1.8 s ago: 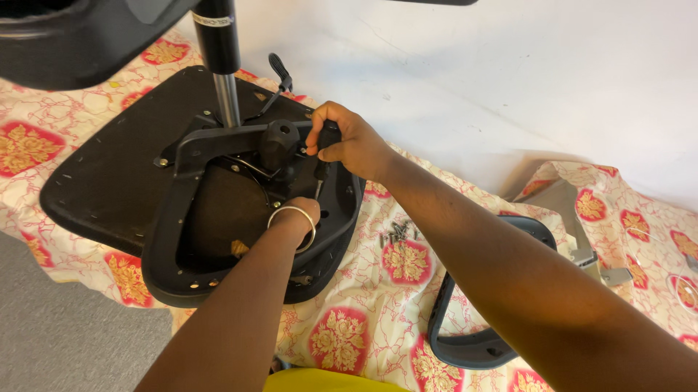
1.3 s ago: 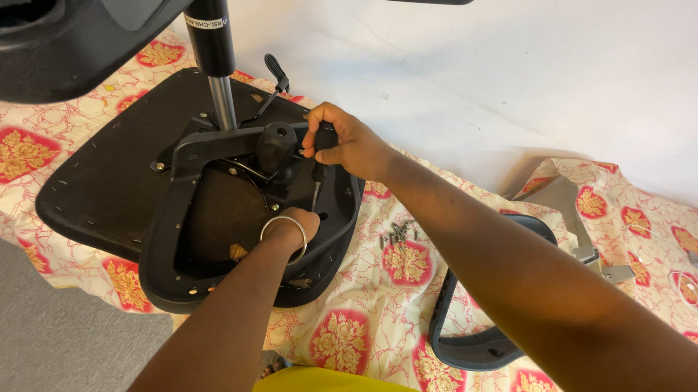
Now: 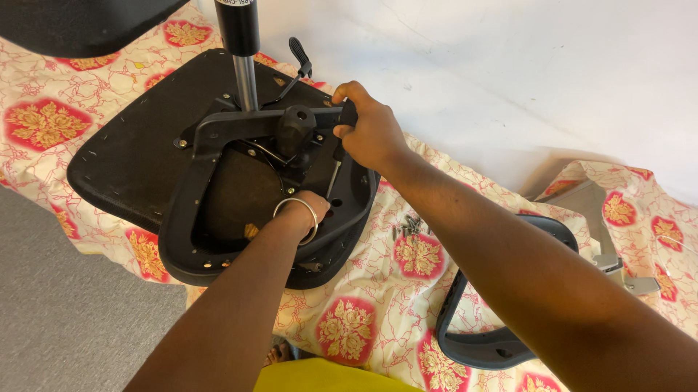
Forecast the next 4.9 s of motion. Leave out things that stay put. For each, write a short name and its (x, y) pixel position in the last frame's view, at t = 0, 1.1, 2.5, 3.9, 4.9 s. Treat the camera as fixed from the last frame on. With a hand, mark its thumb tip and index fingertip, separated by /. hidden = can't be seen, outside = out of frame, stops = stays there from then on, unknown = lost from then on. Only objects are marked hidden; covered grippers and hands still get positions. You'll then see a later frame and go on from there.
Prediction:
left hand: (324, 207)/(315, 215) (326, 214)/(316, 219) (314, 214)/(308, 213) (309, 217)/(305, 215) (315, 213)/(310, 218)
right hand: (335, 132)/(338, 103) (334, 141)/(338, 109) (343, 133)/(355, 104) (334, 133)/(346, 100) (344, 136)/(331, 106)

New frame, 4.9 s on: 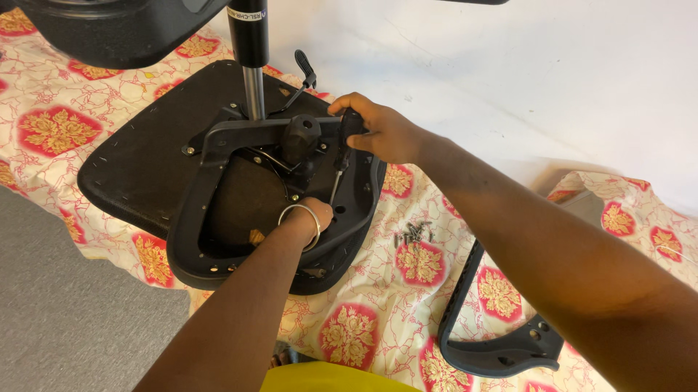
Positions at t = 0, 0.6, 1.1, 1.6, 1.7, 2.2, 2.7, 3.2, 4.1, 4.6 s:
black-handled screwdriver: (342, 158) (341, 157) (349, 156) (344, 157) (346, 156) (344, 153) (356, 159) (350, 153) (343, 163) (348, 161)
right hand: (347, 141)/(335, 112) (340, 142)/(346, 111) (353, 140)/(359, 115) (350, 144)/(336, 123) (353, 142)/(347, 122) (348, 139)/(337, 109) (358, 142)/(371, 118) (355, 135)/(365, 111) (334, 146)/(348, 116) (343, 146)/(357, 120)

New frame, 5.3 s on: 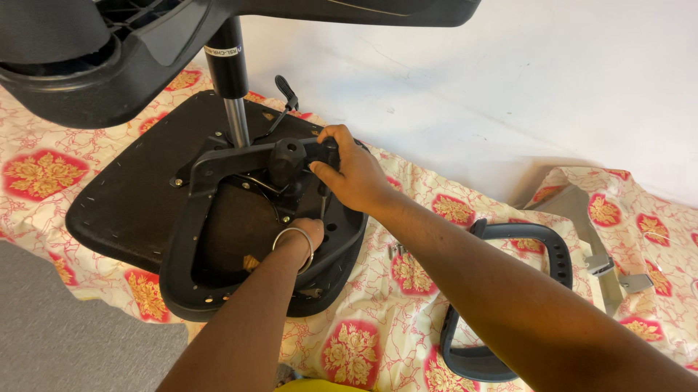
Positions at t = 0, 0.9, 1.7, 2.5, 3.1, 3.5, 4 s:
black-handled screwdriver: (326, 184) (321, 183) (324, 178) (325, 177) (326, 183) (327, 180) (377, 150)
left hand: (314, 224)/(313, 237) (318, 228)/(317, 237) (315, 229)/(314, 241) (319, 230)/(311, 239) (321, 229)/(309, 239) (320, 230)/(312, 240) (317, 237)/(313, 238)
right hand: (314, 166)/(325, 138) (319, 171)/(299, 152) (325, 171)/(306, 140) (329, 166)/(321, 139) (325, 167)/(308, 140) (319, 166)/(330, 133) (395, 117)/(407, 110)

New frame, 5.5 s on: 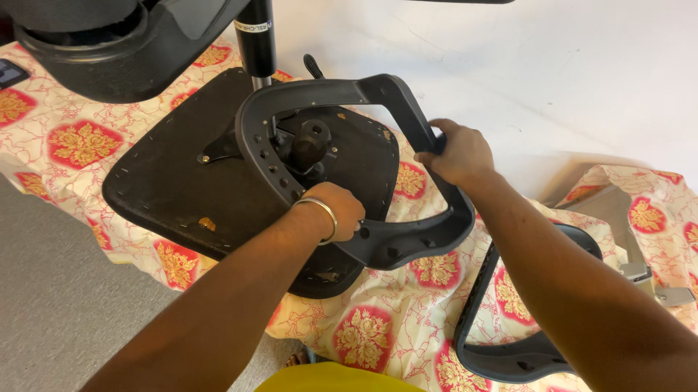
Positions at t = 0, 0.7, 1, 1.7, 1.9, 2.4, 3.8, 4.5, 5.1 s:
black-handled screwdriver: (441, 150) (453, 231) (417, 248) (386, 253) (376, 246) (366, 234) (448, 301) (445, 298) (394, 259)
black plastic loop armrest: (354, 169) (366, 183) (343, 185) (328, 177) (332, 168) (336, 144) (336, 138) stops
left hand: (354, 228)/(349, 226) (330, 194)/(331, 194) (304, 154)/(288, 139) (312, 196)/(284, 167) (305, 165)/(288, 145) (296, 199)/(287, 162) (352, 268)/(353, 240) (351, 269)/(349, 245) (289, 192)/(264, 162)
right hand: (418, 161)/(434, 126) (419, 195)/(421, 190) (394, 201)/(396, 199) (374, 202)/(379, 198) (373, 194)/(376, 194) (364, 181)/(366, 191) (433, 250)/(437, 250) (433, 252)/(437, 251) (385, 205)/(383, 203)

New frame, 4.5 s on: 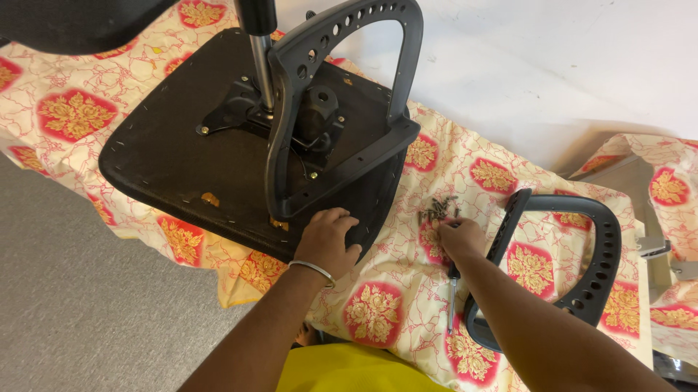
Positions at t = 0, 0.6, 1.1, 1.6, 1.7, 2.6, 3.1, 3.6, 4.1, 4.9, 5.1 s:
black-handled screwdriver: (453, 273) (402, 235) (354, 217) (319, 218) (316, 218) (300, 224) (305, 228) (306, 225) (302, 224) stops
left hand: (357, 246)/(355, 220) (290, 163)/(263, 130) (280, 173)/(279, 149) (285, 182)/(285, 164) (286, 183)/(286, 168) stops
right hand: (442, 227)/(446, 226) (394, 178)/(392, 176) (328, 156)/(328, 154) (299, 151)/(299, 156) (297, 149)/(299, 155) (294, 153)/(290, 161) (297, 154)/(291, 160) (292, 157)/(293, 159) stops

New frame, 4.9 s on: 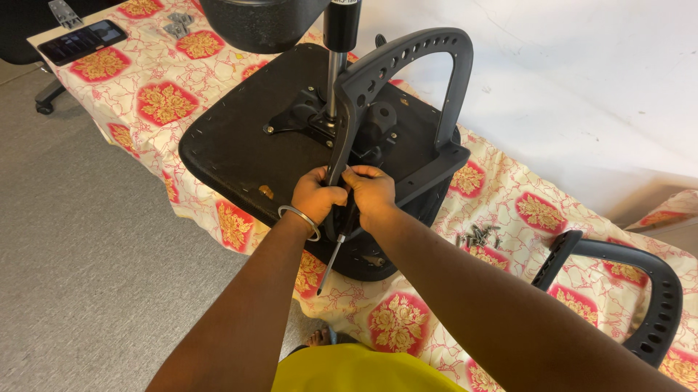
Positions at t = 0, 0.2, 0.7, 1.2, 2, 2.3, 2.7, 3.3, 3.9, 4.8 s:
black-handled screwdriver: (344, 233) (344, 233) (344, 232) (345, 230) (345, 228) (397, 188) (448, 142) (367, 218) (355, 220) (354, 216)
right hand: (346, 167)/(346, 171) (345, 167)/(346, 171) (342, 168)/(344, 175) (344, 167)/(343, 173) (361, 187)/(356, 169) (427, 164)/(420, 143) (475, 159)/(464, 164) (363, 236)/(370, 197) (350, 232)/(354, 203) (349, 223)/(348, 199)

